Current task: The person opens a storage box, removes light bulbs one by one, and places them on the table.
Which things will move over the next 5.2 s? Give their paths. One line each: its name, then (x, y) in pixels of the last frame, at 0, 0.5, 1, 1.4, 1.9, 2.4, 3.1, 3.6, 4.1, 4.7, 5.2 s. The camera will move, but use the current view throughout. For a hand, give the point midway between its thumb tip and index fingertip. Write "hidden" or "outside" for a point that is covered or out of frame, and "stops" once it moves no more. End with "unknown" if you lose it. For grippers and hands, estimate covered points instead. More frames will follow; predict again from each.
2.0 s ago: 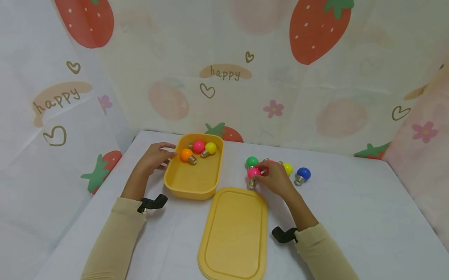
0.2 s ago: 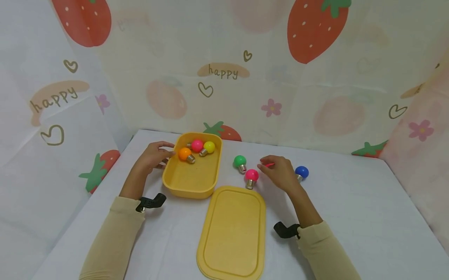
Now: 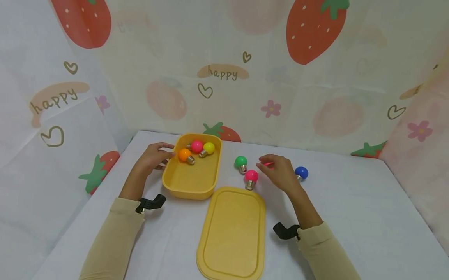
right hand: (253, 161) (239, 160) (218, 156) (207, 153) (199, 153) (192, 153) (188, 153) (188, 154) (186, 155) (187, 159) (185, 160)

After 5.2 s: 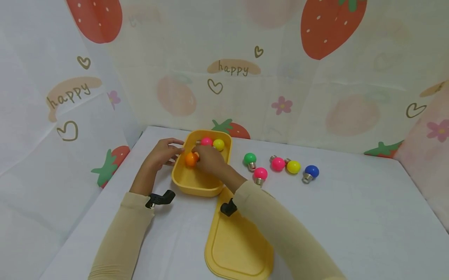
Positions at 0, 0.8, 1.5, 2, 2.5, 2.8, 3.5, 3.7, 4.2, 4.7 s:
orange light bulb: (191, 159) (203, 157) (218, 158) (232, 161) (252, 165) (260, 167) (274, 171) (276, 173) (280, 174) (280, 178)
right hand: (194, 157) (203, 158) (217, 157) (230, 160) (249, 165) (256, 166) (269, 169) (270, 170) (273, 172) (274, 175)

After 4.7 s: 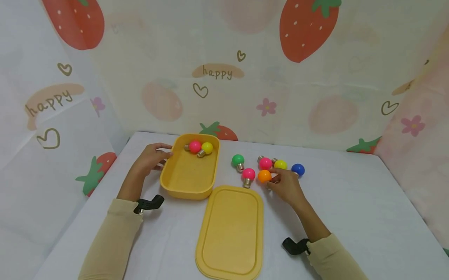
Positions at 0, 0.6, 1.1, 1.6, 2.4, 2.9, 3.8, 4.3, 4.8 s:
right hand: (262, 175) (263, 175) (267, 168) (258, 162) (218, 151) (205, 148) (201, 151) stops

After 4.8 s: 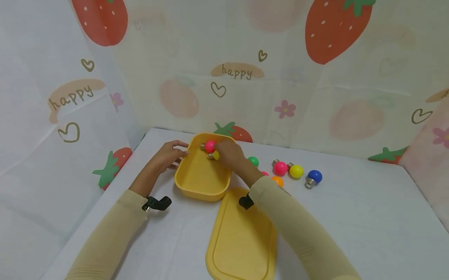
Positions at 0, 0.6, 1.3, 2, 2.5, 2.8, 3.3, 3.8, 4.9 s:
yellow light bulb: (215, 156) (215, 156) (217, 162) (225, 167) (234, 172) (240, 177) (253, 183) (266, 188) (298, 196)
right hand: (214, 153) (213, 155) (215, 161) (223, 166) (230, 170) (236, 175) (248, 179) (262, 186) (289, 192)

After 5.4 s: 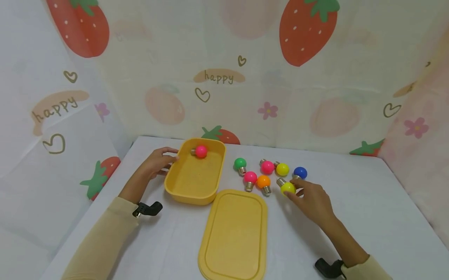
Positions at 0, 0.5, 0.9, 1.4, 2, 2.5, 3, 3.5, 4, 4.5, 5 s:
right hand: (280, 185) (278, 185) (277, 184) (276, 183) (277, 173) (257, 167) (235, 162) (217, 157) (204, 154) (199, 146) (196, 146)

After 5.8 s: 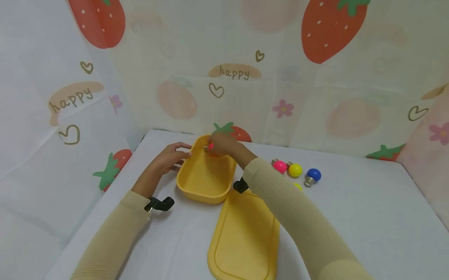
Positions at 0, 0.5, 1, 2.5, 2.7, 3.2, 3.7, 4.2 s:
pink light bulb: (210, 147) (210, 150) (209, 155) (219, 154) (219, 154) (224, 161) (235, 166) (247, 173)
right hand: (207, 150) (207, 150) (207, 154) (215, 154) (215, 155) (219, 160) (229, 166) (241, 172)

